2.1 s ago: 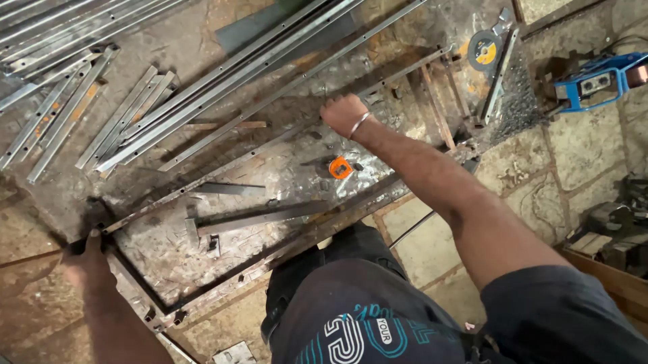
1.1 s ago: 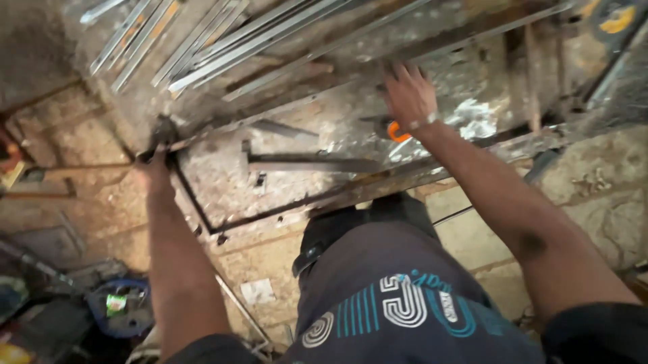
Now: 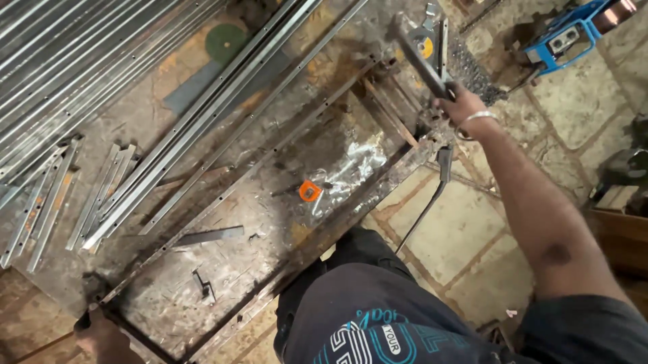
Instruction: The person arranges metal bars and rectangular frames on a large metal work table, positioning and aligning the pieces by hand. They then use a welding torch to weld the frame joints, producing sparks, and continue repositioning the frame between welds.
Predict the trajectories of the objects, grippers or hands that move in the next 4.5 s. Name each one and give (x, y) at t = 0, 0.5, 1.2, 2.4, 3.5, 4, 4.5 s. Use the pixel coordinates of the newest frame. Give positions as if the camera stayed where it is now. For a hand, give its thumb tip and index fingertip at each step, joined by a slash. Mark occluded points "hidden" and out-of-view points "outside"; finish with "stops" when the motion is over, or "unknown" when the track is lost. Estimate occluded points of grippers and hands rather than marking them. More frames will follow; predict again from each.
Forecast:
metal-handled hammer: (425, 69) (451, 77) (367, 153) (274, 236) stops
long drilled steel bar: (243, 178) (246, 179) (257, 141) (201, 227) stops
long drilled steel bar: (258, 109) (258, 109) (258, 109) (245, 117) (311, 201) (307, 203) (295, 231)
left hand: (93, 301)/(95, 303) (94, 291)/(97, 295) (113, 270)/(104, 277) (204, 334)/(185, 339) (214, 283)/(231, 281) (151, 331)/(149, 336) (145, 349)/(146, 349)
right hand: (436, 103)/(442, 90) (461, 100)/(456, 104) (407, 165)/(412, 147) (260, 135)/(258, 113) (363, 196)/(363, 187) (367, 192)/(365, 181) (371, 203)/(372, 200)

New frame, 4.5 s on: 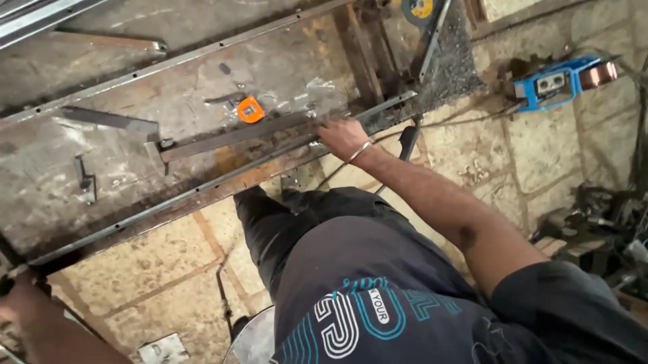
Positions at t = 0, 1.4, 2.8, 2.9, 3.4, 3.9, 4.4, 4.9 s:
long drilled steel bar: (238, 173) (247, 167) (243, 172) (237, 173) (222, 162) (212, 171) (210, 163) (196, 158)
left hand: (26, 265)/(26, 267) (18, 296)/(3, 303) (30, 306)/(15, 312) (29, 301)/(15, 302) (34, 248)/(30, 291) (51, 252)/(60, 283) (52, 251)/(59, 281) (89, 238)/(55, 266)
right hand: (323, 138)/(325, 136) (352, 118)/(347, 106) (315, 105)/(327, 69) (315, 103)/(328, 71) (310, 89)/(319, 64) (318, 93)/(322, 71) (307, 90)/(314, 68) (210, 147)/(225, 130)

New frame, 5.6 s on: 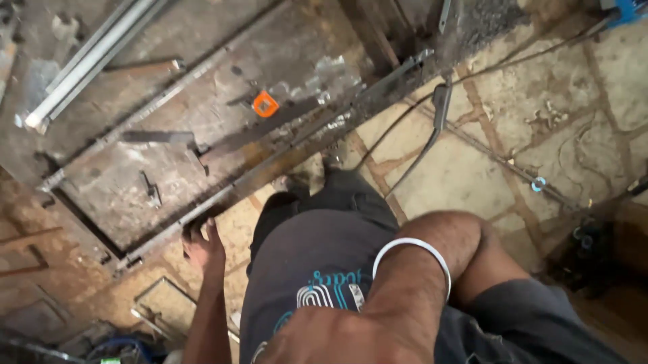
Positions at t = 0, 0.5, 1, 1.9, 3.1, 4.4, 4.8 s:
long drilled steel bar: (278, 155) (330, 128) (421, 69) (464, 74) (460, 46) (348, 83) (276, 117)
left hand: (210, 223)/(198, 221) (228, 194)/(217, 198) (372, 103)/(356, 95) (413, 96)/(401, 87) (416, 66)/(399, 59) (400, 89)/(399, 89) (382, 76)/(377, 79)

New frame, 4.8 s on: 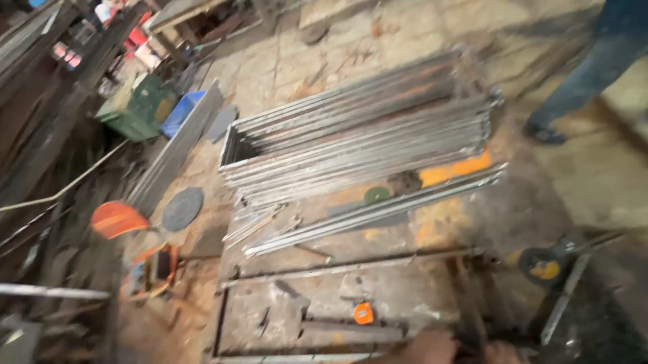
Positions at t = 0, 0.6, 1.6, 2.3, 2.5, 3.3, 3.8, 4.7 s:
long drilled steel bar: (339, 358) hidden outside outside outside outside outside outside
right hand: (476, 339)/(484, 329) (453, 357)/(453, 356) (506, 344)/(501, 330) outside outside (449, 360)/(450, 341) (437, 341)/(450, 312) (439, 328)/(459, 301)

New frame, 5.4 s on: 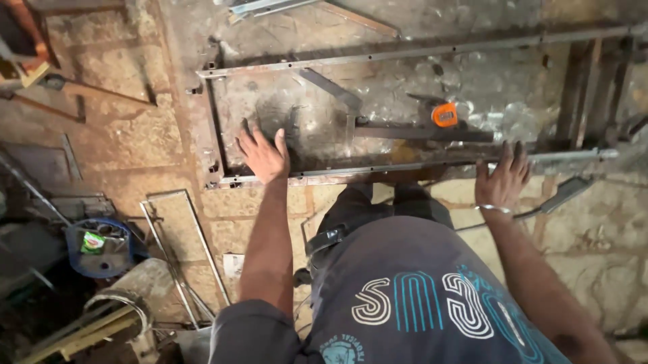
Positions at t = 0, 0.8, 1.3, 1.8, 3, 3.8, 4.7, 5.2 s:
long drilled steel bar: (410, 167) (392, 176) (399, 172) stops
short mitred steel bar: hidden outside outside (211, 81) (202, 141) (238, 127) (243, 117) (251, 119)
left hand: (281, 131)/(254, 124) (240, 95)/(227, 91) (218, 20)/(210, 10) (223, 125)/(234, 124) (212, 185)/(219, 187) (206, 184)/(210, 178) (249, 136)/(242, 132) (267, 139)/(255, 127)
right hand: (475, 162)/(507, 141) (450, 168)/(466, 141) (417, 211)/(438, 192) (326, 141)/(333, 128) (242, 103)/(254, 96) (253, 133)/(259, 123) (261, 122)/(275, 119) (274, 140)/(287, 131)

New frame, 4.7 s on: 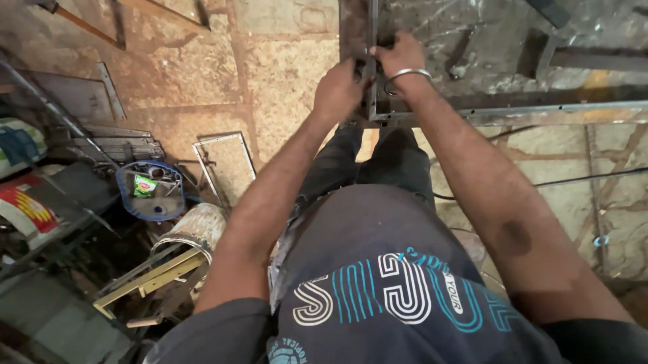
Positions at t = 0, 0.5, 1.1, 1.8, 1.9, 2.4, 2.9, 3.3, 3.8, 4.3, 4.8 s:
metal-handled hammer: (602, 61) (602, 61) (602, 61) (424, 98) (400, 103) (289, 127) (310, 131) (411, 121) (529, 133) (532, 145) (531, 103)
long drilled steel bar: (526, 109) (526, 109) (535, 121) (560, 88) stops
short mitred steel bar: (373, 51) (385, 55) (376, 59) (242, 217) (263, 229) (322, 252) (262, 220) (231, 158) (271, 35) (273, 35) (286, 50)
left hand: (370, 78)/(357, 72) (386, 79)/(367, 61) (378, 67)/(363, 65) (278, 215)/(282, 218) (293, 228)/(298, 232) (338, 252)/(344, 256) (288, 222)/(293, 226) (267, 161)/(272, 164) (296, 46)/(289, 56) (294, 50)/(290, 60) (305, 52)/(296, 61)
right hand: (370, 52)/(387, 47) (391, 80)/(407, 66) (441, 127)/(441, 113) (454, 136)/(467, 111) (379, 157)/(385, 126) (261, 159)/(257, 141) (279, 154)/(277, 138) (361, 120)/(364, 96) (499, 120)/(515, 101) (493, 123)/(503, 94) (480, 93)/(490, 65)

